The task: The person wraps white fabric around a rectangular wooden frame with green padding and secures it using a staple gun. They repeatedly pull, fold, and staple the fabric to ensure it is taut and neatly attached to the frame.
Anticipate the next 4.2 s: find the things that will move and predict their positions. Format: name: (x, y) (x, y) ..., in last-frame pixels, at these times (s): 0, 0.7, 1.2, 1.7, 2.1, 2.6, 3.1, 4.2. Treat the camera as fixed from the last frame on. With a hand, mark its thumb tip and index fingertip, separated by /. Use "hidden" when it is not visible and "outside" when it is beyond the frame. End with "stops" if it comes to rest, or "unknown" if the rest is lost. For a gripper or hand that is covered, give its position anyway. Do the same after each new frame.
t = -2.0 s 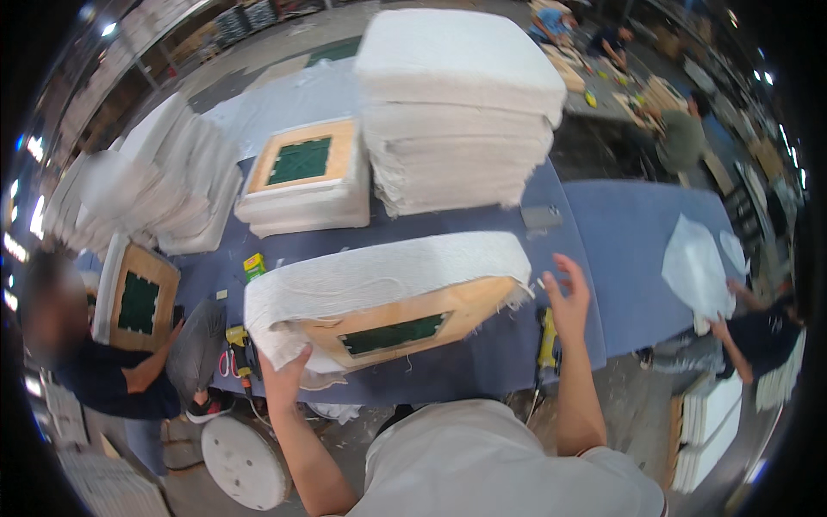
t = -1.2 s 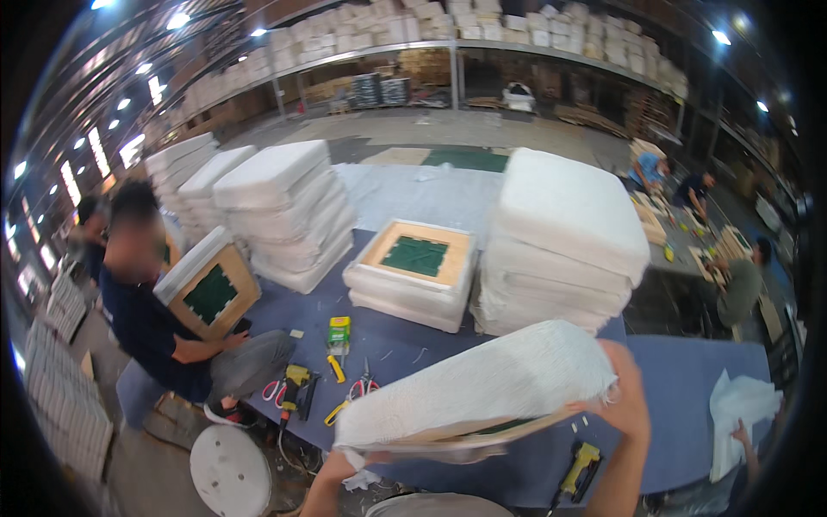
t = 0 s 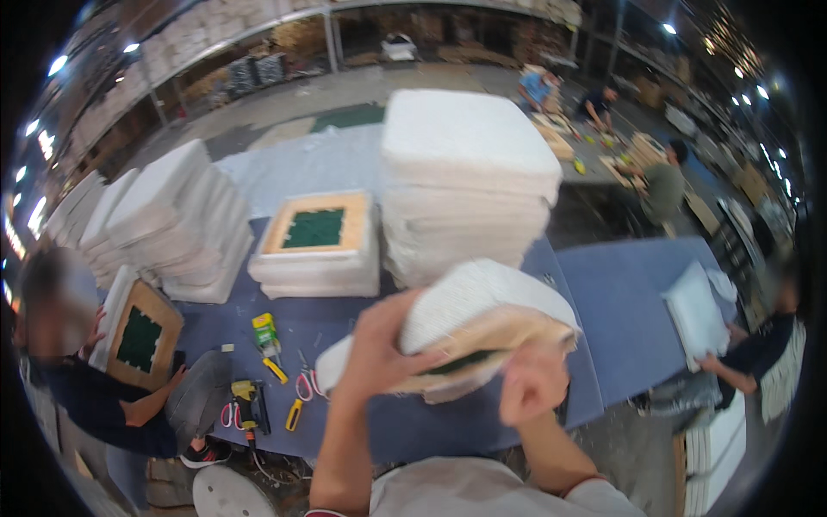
wooden seat frame with green webbing and white fabric cover: (459, 333) (442, 278) (430, 237) (454, 279) (469, 312) (468, 343) (457, 354) (456, 324)
left hand: (441, 354)/(423, 295) (406, 264)/(415, 242) (423, 267)/(432, 245) (384, 286)/(393, 246) (380, 330)/(397, 296) (406, 349)/(424, 319) (408, 338)/(415, 329) (394, 268)/(388, 253)
right hand: (490, 374)/(492, 365) (468, 248)/(471, 241) (473, 233)/(478, 237) (507, 263)/(501, 236) (540, 293)/(535, 274) (514, 349)/(506, 319) (505, 325)/(498, 320) (431, 268)/(407, 220)

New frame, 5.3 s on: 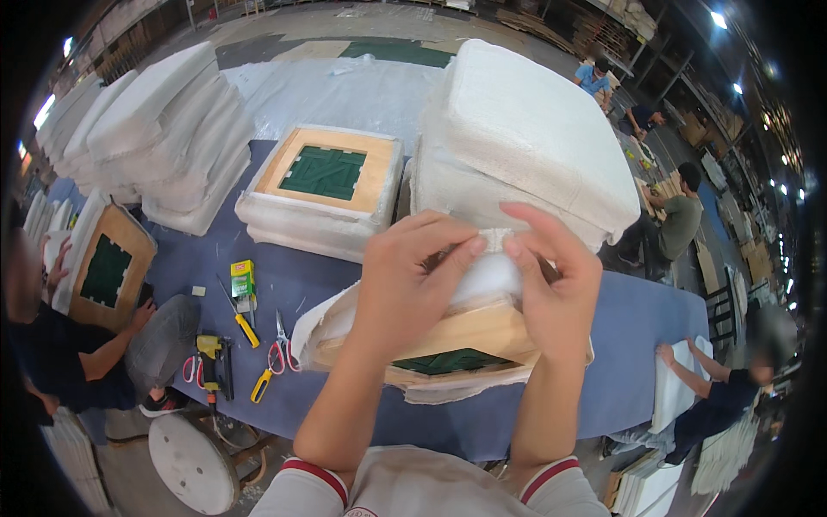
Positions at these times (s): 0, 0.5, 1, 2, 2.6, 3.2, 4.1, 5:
wooden seat frame with green webbing and white fabric cover: (452, 330) (439, 312) (497, 389) (490, 480) (482, 463) (422, 466) (421, 414) (483, 402)
left hand: (472, 251)/(471, 242) (468, 305)/(481, 287) (503, 436)/(534, 430) outside/(498, 510) outside/(474, 483) (403, 516)/(360, 444) (347, 513)/(284, 424) (420, 503)/(345, 416)
right hand: (508, 247)/(508, 220) (504, 303)/(500, 307) (556, 434)/(517, 429) outside/(478, 498) (486, 482)/(455, 479) (411, 507)/(387, 481) outside (544, 427)/(539, 417)

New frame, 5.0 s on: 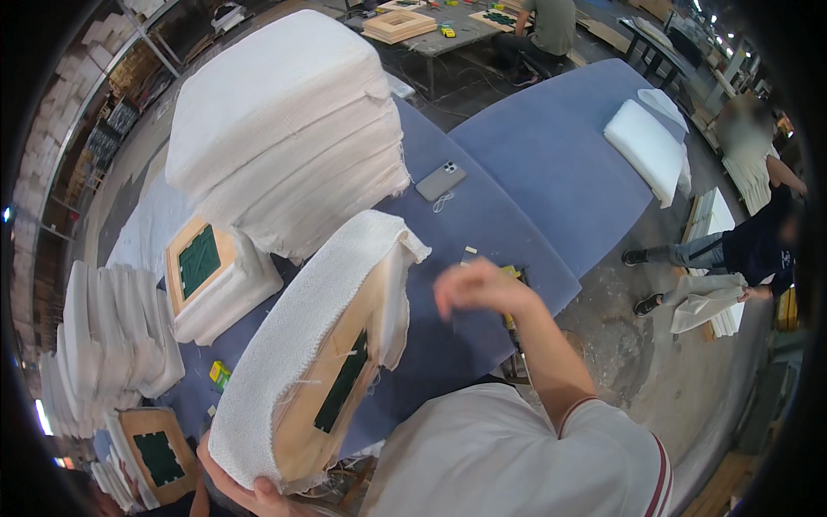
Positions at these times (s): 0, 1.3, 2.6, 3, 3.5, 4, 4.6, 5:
wooden seat frame with green webbing and white fabric cover: (317, 355) (411, 354) (427, 374) (374, 402) (346, 407) (341, 404) (362, 409) (278, 375)
small clear plastic gauge with cream ends: (469, 255) (524, 335) (479, 386) (446, 420) (424, 429) (408, 439) (394, 445) (434, 336)
left hand: (257, 474)/(213, 427) (385, 399)/(314, 352) (411, 428)/(354, 390) (416, 436)/(350, 401) (428, 451)/(353, 402) (420, 452)/(347, 407) (417, 448)/(347, 410) (286, 394)/(230, 364)
right hand: (468, 317)/(455, 311) (534, 342)/(543, 365) (495, 390)/(493, 405) (441, 427)/(482, 440) (404, 433)/(454, 448) (393, 438)/(451, 454) (399, 444)/(451, 457) (436, 331)/(441, 341)

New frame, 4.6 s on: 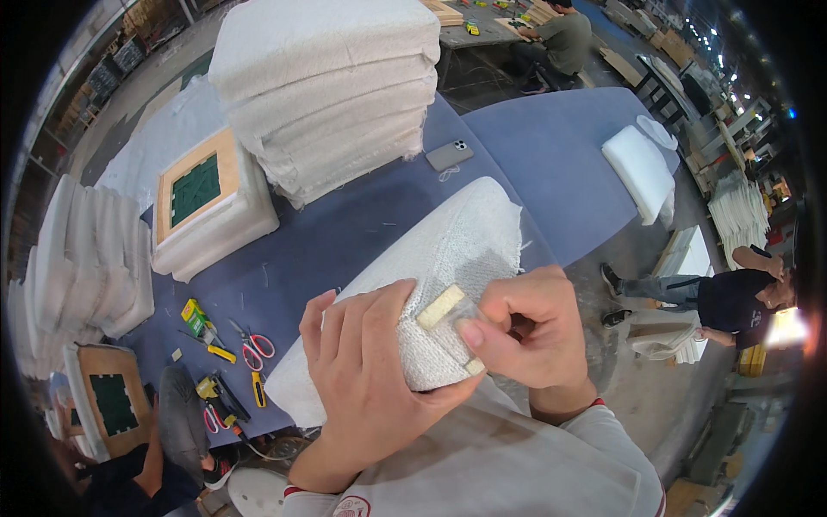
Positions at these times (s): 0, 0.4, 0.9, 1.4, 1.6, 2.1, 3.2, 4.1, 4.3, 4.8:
wooden seat frame with green webbing and white fabric cover: (413, 297) (330, 249) (279, 282) (271, 294) (275, 293) (276, 286) (289, 277) (313, 286) (309, 256) (387, 264)
yellow and black pneumatic staple gun: hidden (501, 284) (498, 273) (392, 324) hidden hidden (506, 260) stops
small clear plastic gauge with cream ends: (454, 330) (430, 291) (456, 269) stops
left hand: (454, 356)/(410, 285) (327, 279)/(278, 229) (231, 293)/(193, 257) (237, 299)/(194, 264) (240, 300)/(195, 264) (249, 314)/(202, 272) (208, 345)/(172, 317) (219, 399)/(120, 311) (238, 381)/(173, 333) (306, 370)/(270, 323)
right hand: (459, 327)/(507, 345) (433, 287)/(436, 298) (500, 287)/(506, 255) (442, 270)/(438, 262) (374, 345)/(365, 319) (333, 377)/(312, 338) (478, 304)/(491, 267) (463, 307)/(480, 268) (466, 305)/(483, 268) (454, 292)/(461, 271)

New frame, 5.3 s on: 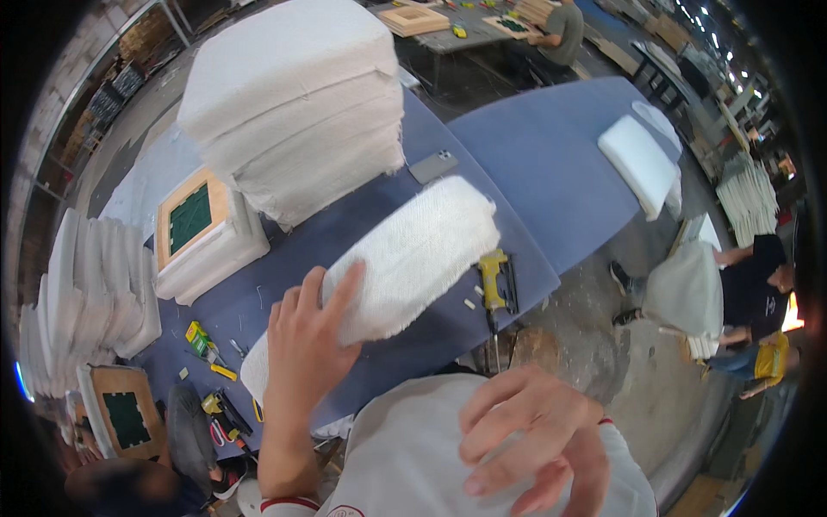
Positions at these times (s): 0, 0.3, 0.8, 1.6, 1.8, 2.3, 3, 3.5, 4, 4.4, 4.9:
wooden seat frame with green webbing and white fabric cover: (388, 284) (385, 271) (404, 275) (406, 271) (401, 266) (394, 248) (346, 274) (345, 277) (351, 279) (346, 287) (336, 291)
yellow and black pneumatic staple gun: (496, 279) (496, 279) (496, 279) (496, 279) (496, 279) (496, 279) (496, 279) (492, 269) (475, 247) (455, 254) (448, 247)
left hand: (355, 345)/(347, 270) (334, 339)/(329, 255) (390, 290)/(390, 210) (428, 200)/(414, 186) (422, 206)/(410, 189) (426, 242)/(429, 188) (417, 219)/(426, 173) (420, 218)/(427, 172) (410, 225)/(425, 175) (403, 230)/(426, 174) (407, 232)/(419, 169)
right hand: (517, 502)/(524, 510) (522, 500)/outside (571, 468)/(617, 485) (441, 255)/(426, 238) (427, 268)/(425, 235) (426, 268)/(417, 230) (438, 264)/(432, 250) (492, 290)/(504, 264) (455, 263)/(456, 252) (442, 273)/(443, 261) (436, 266)/(440, 257)

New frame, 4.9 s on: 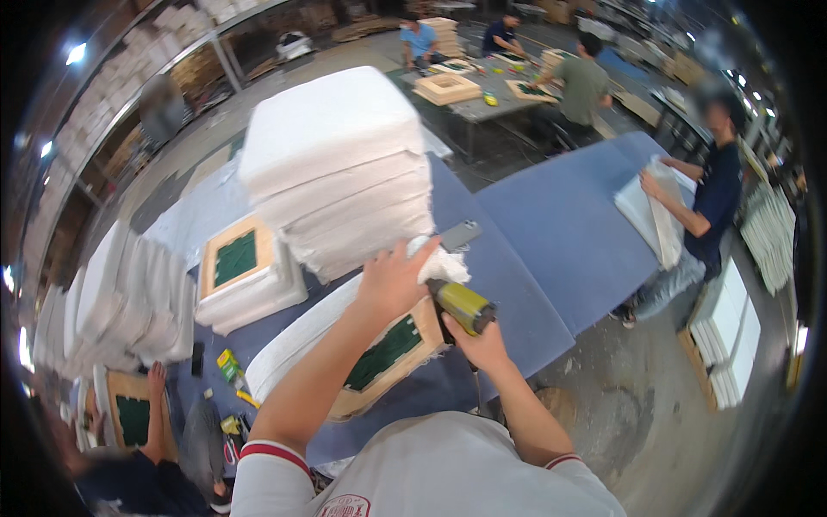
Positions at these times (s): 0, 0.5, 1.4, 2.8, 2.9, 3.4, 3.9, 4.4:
wooden seat frame with green webbing and white fabric cover: (362, 336) (337, 366) (324, 378) (274, 407) (274, 405) (276, 402) (312, 402) (312, 396)
yellow and black pneumatic staple gun: (460, 306) (484, 373) (442, 342) (464, 347) (457, 356) (441, 375) (417, 402) (380, 440)
left hand: (426, 292)/(437, 240) (356, 375)/(324, 317) (332, 382)/(306, 327) (256, 436)/(226, 423) (255, 431)/(226, 418) (272, 452)/(246, 446) (308, 451)/(330, 446) (309, 444)/(324, 447)
right hand: (449, 322)/(454, 315) (479, 381)/(480, 368) (439, 351)/(434, 338) (463, 359)/(459, 348) (458, 362)/(455, 352) (300, 402)/(297, 401) (351, 403)/(343, 389) (342, 395)/(340, 379)

